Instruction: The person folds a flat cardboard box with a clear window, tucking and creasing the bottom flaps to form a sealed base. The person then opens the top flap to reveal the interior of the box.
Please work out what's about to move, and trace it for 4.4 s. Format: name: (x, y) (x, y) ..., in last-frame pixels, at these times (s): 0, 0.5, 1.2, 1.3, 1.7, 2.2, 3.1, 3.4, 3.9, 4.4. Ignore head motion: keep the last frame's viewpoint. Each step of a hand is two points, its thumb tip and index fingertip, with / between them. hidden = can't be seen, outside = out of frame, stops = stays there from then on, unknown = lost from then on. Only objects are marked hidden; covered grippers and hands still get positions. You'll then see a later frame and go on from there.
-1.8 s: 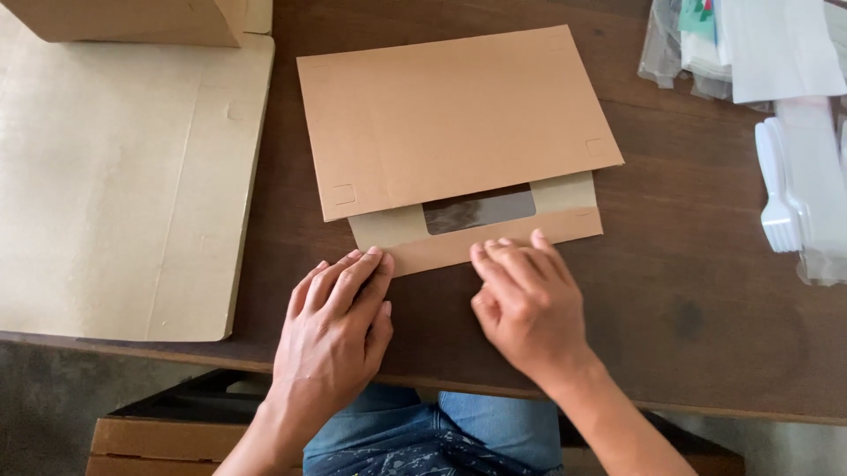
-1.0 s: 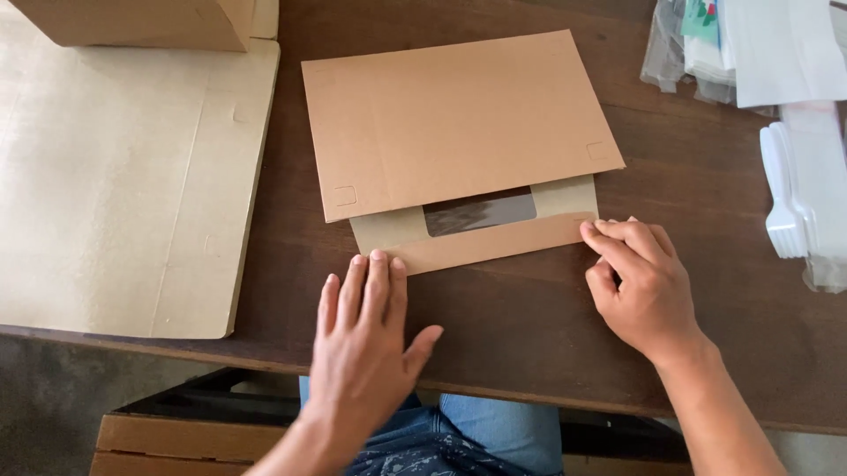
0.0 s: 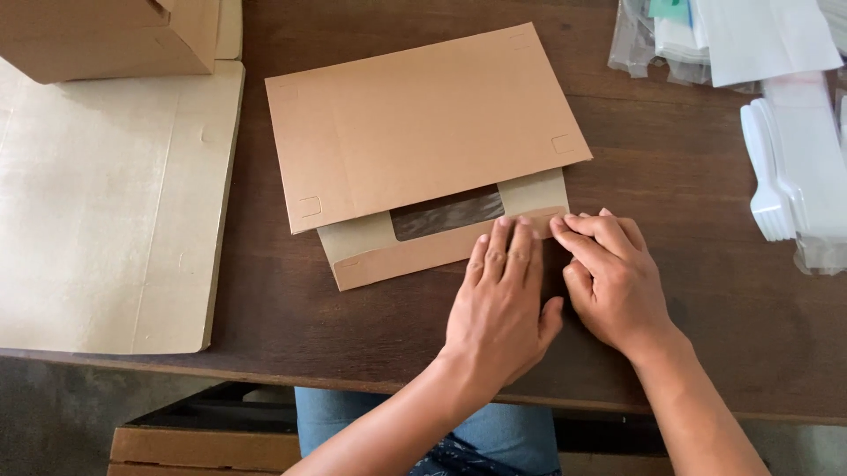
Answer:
flat brown cardboard box with clear window: (427, 156) (427, 157) (425, 155) (425, 154) (423, 155) (412, 159) (416, 158) (445, 140) (446, 120) (442, 121)
left hand: (559, 300)/(537, 232) (537, 302)/(512, 238) (419, 326)/(386, 268) (404, 335)/(365, 273) (399, 342)/(355, 280) (388, 344)/(352, 282) (386, 343)/(356, 283) (414, 326)/(389, 264) (410, 301)/(390, 237) (410, 303)/(386, 238)
right hand: (586, 251)/(556, 223) (586, 247)/(556, 223) (589, 247)/(557, 223) (583, 248)/(557, 220) (524, 271)/(507, 245) (405, 300)/(383, 277) (528, 259)/(513, 224) (567, 233)/(556, 196) (525, 226)/(521, 187) (426, 267)/(411, 228)

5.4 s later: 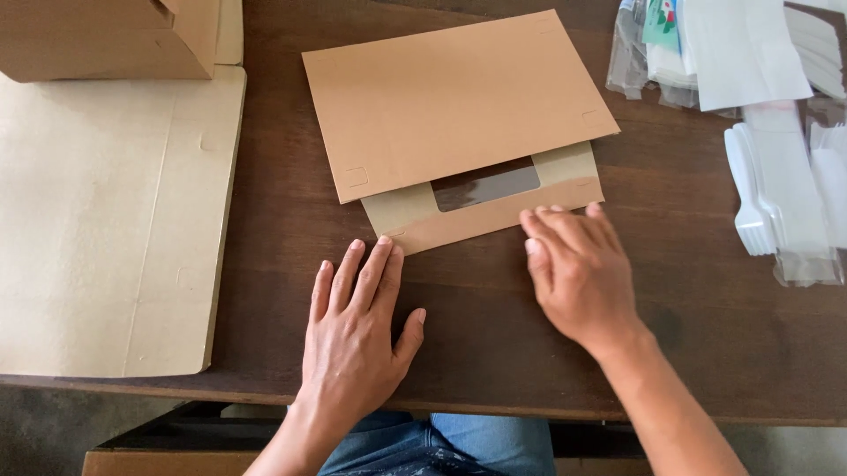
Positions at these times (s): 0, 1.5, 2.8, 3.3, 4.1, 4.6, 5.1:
right hand: (531, 240)/(522, 219) (415, 279)/(410, 251) (435, 239)/(461, 238) (436, 234)/(464, 233) (434, 231)/(462, 232) (434, 240)/(466, 234) (551, 235)/(545, 211)

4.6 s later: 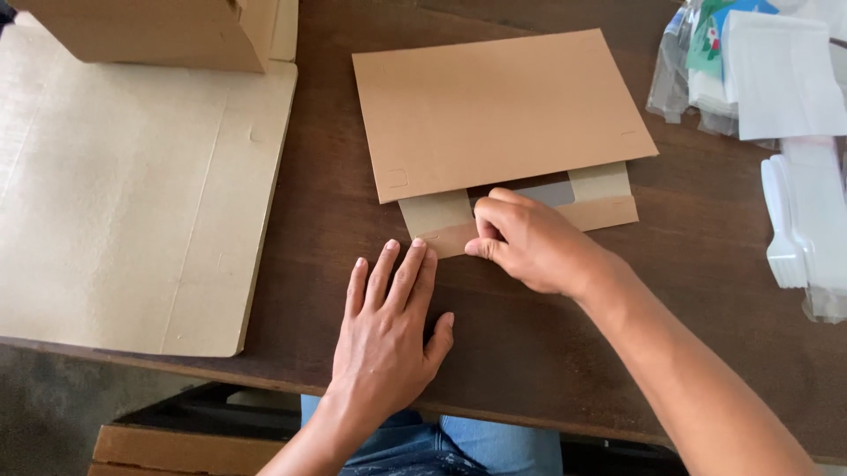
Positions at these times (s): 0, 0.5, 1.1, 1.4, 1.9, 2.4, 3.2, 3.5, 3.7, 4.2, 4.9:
right hand: (469, 247)/(503, 244) (587, 251)/(581, 227) (587, 221)/(615, 236) (582, 224)/(626, 230) (582, 226)/(620, 234) (578, 228)/(620, 232) (593, 255)/(575, 221) (518, 273)/(501, 240) (470, 278)/(452, 250) (530, 264)/(510, 238) (607, 249)/(591, 226)

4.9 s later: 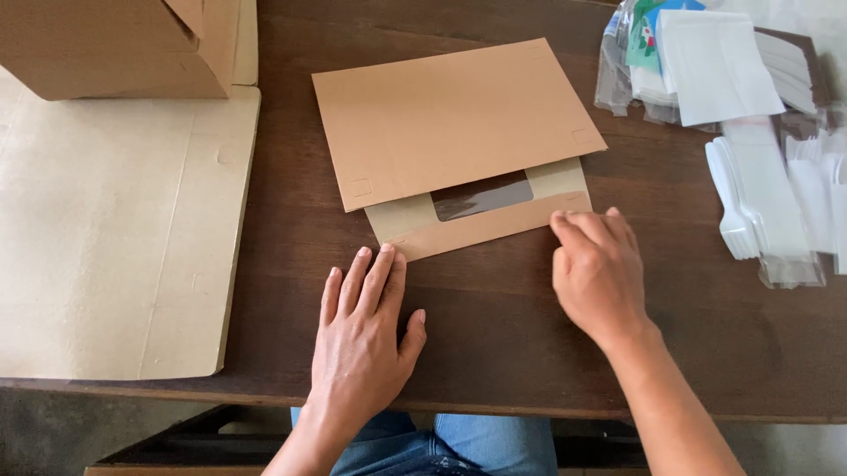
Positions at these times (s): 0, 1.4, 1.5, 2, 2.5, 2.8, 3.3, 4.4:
left hand: (420, 315)/(400, 256) (421, 313)/(399, 256) (420, 313)/(400, 255) (502, 300)/(479, 243) (574, 280)/(567, 214) (546, 280)/(535, 224) (422, 299)/(400, 246) (411, 306)/(389, 252)
right hand: (567, 238)/(550, 217) (593, 233)/(571, 207) (608, 228)/(581, 206) (597, 238)/(574, 209) (598, 237)/(575, 210) (597, 238)/(573, 210) (603, 232)/(577, 208) (451, 267)/(424, 250)

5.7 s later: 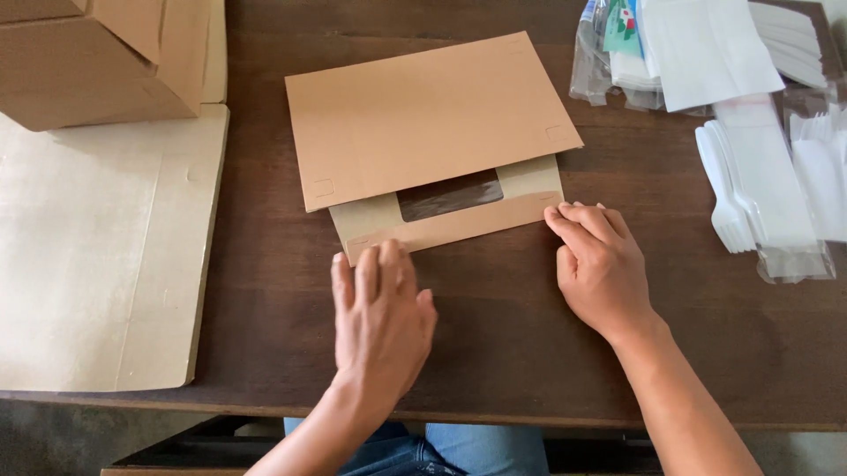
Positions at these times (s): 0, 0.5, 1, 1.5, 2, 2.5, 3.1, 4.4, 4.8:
flat brown cardboard box with clear window: (433, 148) (431, 148) (431, 147) (426, 148) (412, 150) (402, 150) (419, 150) (416, 183) (415, 202)
left hand: (429, 295)/(399, 243) (534, 277)/(521, 224) (499, 281)/(500, 224) (366, 308)/(366, 258) (362, 310)/(360, 258) (355, 309)/(346, 243) (367, 296)/(353, 240) (292, 61)/outside (301, 228)/(323, 226)
right hand: (581, 235)/(550, 211) (575, 241)/(548, 216) (576, 241)/(547, 216) (574, 235)/(548, 211) (462, 258)/(438, 241) (381, 280)/(366, 265) (557, 236)/(529, 217) (538, 357)/(543, 299) (533, 378)/(548, 289)

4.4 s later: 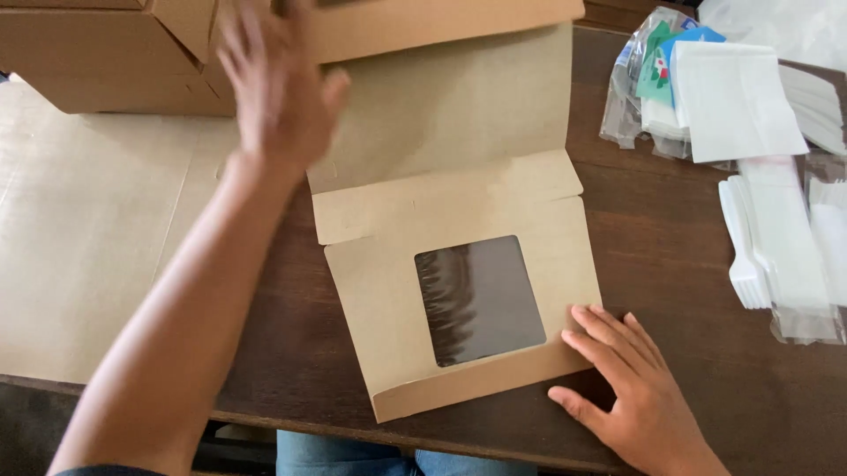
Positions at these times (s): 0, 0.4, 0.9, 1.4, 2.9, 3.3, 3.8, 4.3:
flat brown cardboard box with clear window: (453, 205) (446, 222) (444, 227) (442, 238) (446, 260) (446, 257) stops
left hand: (341, 71)/outside (334, 238)/(355, 238) (402, 443)/(400, 373) (329, 385)/(364, 381) (344, 299)/(377, 281) (342, 313)/(377, 292) stops
right hand: (556, 391)/(566, 333) (549, 412)/(575, 325) (549, 386)/(547, 347) (612, 409)/(588, 357) (557, 334)/(539, 273) (554, 312)/(529, 295) (630, 305)/(543, 276) (480, 283)/(428, 270)

